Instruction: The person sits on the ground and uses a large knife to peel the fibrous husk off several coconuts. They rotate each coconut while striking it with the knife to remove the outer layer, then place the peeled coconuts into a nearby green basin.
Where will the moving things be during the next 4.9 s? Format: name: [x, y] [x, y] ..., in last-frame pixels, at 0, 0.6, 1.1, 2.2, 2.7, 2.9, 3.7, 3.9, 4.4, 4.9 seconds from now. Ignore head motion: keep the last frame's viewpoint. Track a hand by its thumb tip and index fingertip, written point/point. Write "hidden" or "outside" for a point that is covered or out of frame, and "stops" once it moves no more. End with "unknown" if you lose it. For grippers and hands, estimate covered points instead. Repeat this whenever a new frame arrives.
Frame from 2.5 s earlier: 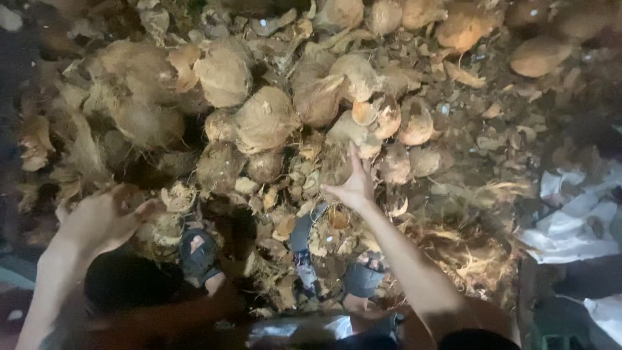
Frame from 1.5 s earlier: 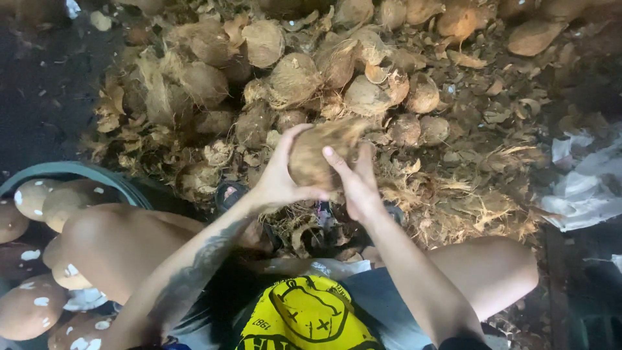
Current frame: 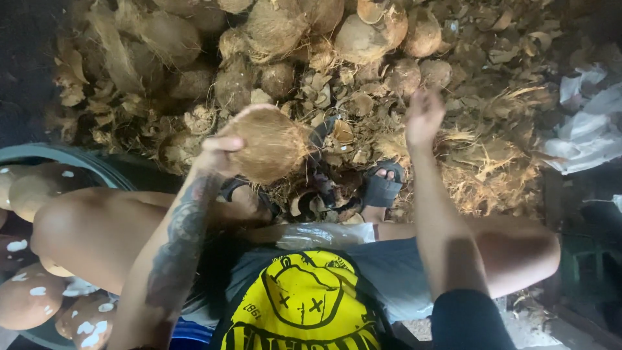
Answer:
brown coconut: [265, 145] [251, 130] [260, 126] [267, 141] stops
large curved knife: [318, 160] [319, 153] [357, 116] [304, 181] [365, 266] [304, 182] [384, 248] [299, 175] [344, 248] [374, 239]
left hand: [239, 149]/[274, 109] [204, 112]/[226, 104] [226, 108]/[255, 105] [257, 124]/[254, 117] [235, 120]/[257, 116] [244, 125]/[259, 123] [249, 126]/[261, 124] [244, 125]/[259, 123] [251, 124]/[247, 115] [259, 132]/[247, 116]
right hand: [418, 90]/[411, 103] [316, 186]/[339, 165] [329, 177]/[333, 176] [303, 229]/[304, 230] [283, 192]/[283, 194] [309, 226]/[310, 227] [309, 238]/[310, 247] [305, 217]/[307, 224] [303, 225]/[306, 219] [306, 222]/[308, 226]

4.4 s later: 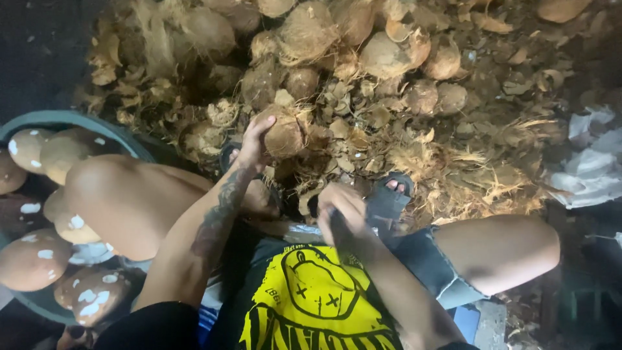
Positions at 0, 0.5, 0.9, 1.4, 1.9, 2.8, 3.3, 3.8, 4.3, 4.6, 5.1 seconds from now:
large curved knife: [352, 243] [384, 235] [317, 168] [335, 184] [388, 249] [330, 178] [317, 191] [386, 246] [415, 199] [329, 189] [348, 225]
left hand: [275, 116]/[270, 109] [280, 125]/[270, 110] [279, 121]/[278, 96] [278, 126]/[277, 98] [254, 107]/[272, 109] [254, 101]/[283, 106] [262, 105]/[279, 108] [273, 116]/[281, 122] [268, 113]/[282, 117] [266, 106]/[282, 109] [264, 111]/[278, 114]
right hand: [315, 216]/[319, 211] [320, 211]/[321, 216] [314, 227]/[315, 229] [326, 204]/[326, 211] [325, 214]/[326, 216] [323, 208]/[324, 207] [312, 217]/[313, 219] [326, 213]/[326, 214] [331, 224]/[332, 227] [315, 212]/[315, 221] [321, 211]/[321, 213]

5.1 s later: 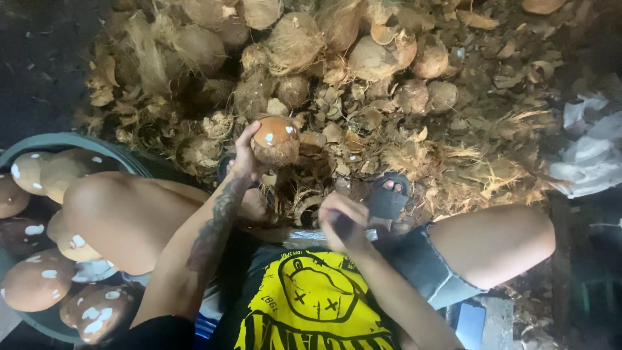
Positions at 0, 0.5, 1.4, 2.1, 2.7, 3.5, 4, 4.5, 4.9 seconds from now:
brown coconut: [275, 141] [274, 145] [276, 145] [278, 142] [276, 142] [275, 150] [271, 142] [273, 155] [273, 149]
large curved knife: [345, 228] [421, 239] [320, 197] [338, 178] [323, 182] [390, 170] [328, 169] [321, 192] [375, 267]
left hand: [256, 121]/[271, 124] [265, 122]/[278, 127] [265, 120]/[280, 127] [268, 120]/[280, 124] [263, 122]/[276, 125] [270, 127]/[274, 128] [256, 120]/[278, 123] [260, 127]/[274, 131] [261, 131]/[271, 133]
right hand: [317, 216]/[318, 218] [329, 219]/[329, 220] [317, 224]/[318, 225] [327, 213]/[328, 218] [321, 225]/[321, 231] [324, 220]/[325, 222] [323, 210]/[325, 221] [315, 227]/[318, 236] [329, 227]/[332, 231]

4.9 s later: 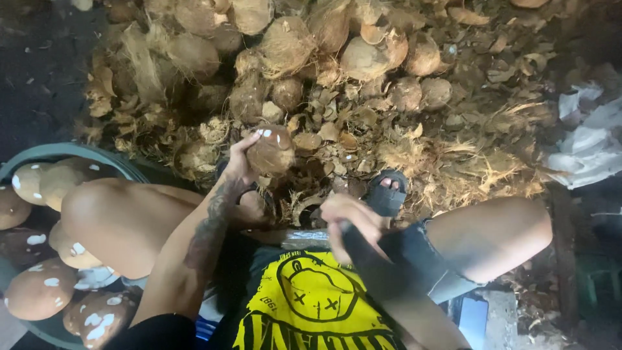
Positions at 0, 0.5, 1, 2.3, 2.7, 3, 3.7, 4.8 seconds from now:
brown coconut: [270, 150] [267, 146] [269, 145] [268, 145] [266, 140] [267, 142] [264, 138] [277, 147]
large curved knife: [374, 262] [434, 218] [301, 180] [369, 194] [336, 183] [336, 215] [359, 261] [344, 213]
left hand: [257, 132]/[268, 134] [251, 123]/[271, 129] [252, 121]/[270, 122] [248, 122]/[268, 123] [241, 114]/[268, 119] [249, 119]/[268, 121] [242, 119]/[260, 115] [267, 127]/[277, 128]
right hand: [327, 224]/[330, 228] [337, 214]/[338, 219] [312, 226]/[314, 224] [318, 229]/[320, 233] [330, 222]/[331, 227] [321, 224]/[327, 224] [324, 226]/[321, 232] [338, 220]/[338, 218]

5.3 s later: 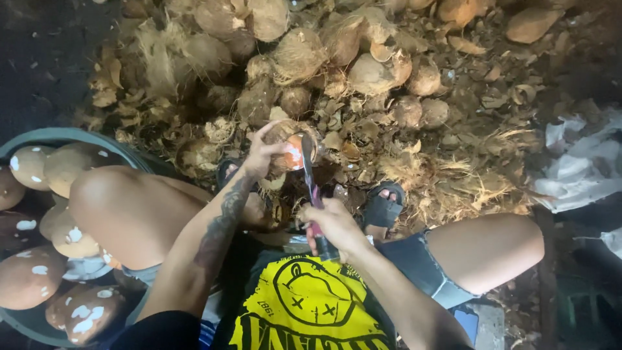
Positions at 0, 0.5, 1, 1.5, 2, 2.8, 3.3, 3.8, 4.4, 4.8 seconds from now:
brown coconut: [290, 149] [284, 133] [275, 132] [253, 106] outside outside outside outside outside outside
large curved knife: [311, 180] [304, 164] [308, 164] [341, 141] [143, 187] outside [189, 330] [183, 324] stops
left hand: [296, 149]/[289, 118] [278, 126]/[280, 117] [278, 129]/[266, 111] [224, 97]/[246, 91] outside outside outside outside outside outside
right hand: [305, 219]/[308, 223] [315, 222]/[320, 215] [324, 209]/[328, 209] [330, 210]/[330, 215] [225, 281]/[225, 274] [238, 348]/[239, 345] [246, 327]/[256, 312] stops

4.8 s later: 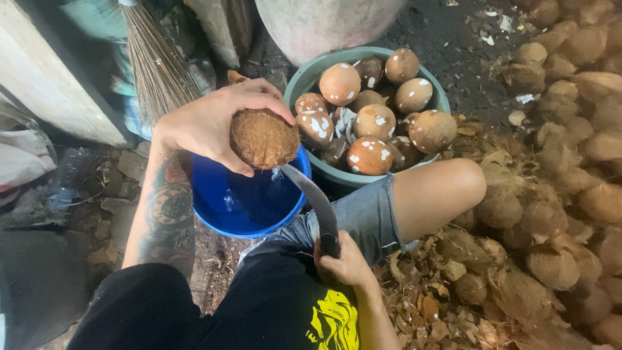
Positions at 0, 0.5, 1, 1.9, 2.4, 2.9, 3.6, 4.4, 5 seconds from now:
brown coconut: [264, 137] [264, 137] [264, 137] [518, 40] [487, 291] [457, 283] [433, 290] [437, 278] [436, 273]
large curved knife: [319, 202] [317, 202] [318, 204] [556, 280] outside [410, 330] [408, 337] outside outside
left hand: [253, 179]/[291, 125] [253, 177]/[291, 124] [251, 175]/[292, 122] outside/[557, 40] [507, 267]/[495, 283] [476, 265]/[468, 279] [463, 278]/[448, 286] [463, 271]/[443, 276] [468, 262]/[445, 268]
right hand: [315, 259]/[320, 265] [315, 260]/[320, 266] [316, 260]/[320, 264] [472, 274]/[487, 276] outside [387, 323]/[385, 324] [378, 334]/[375, 336] [402, 342]/outside [404, 341]/[406, 344]

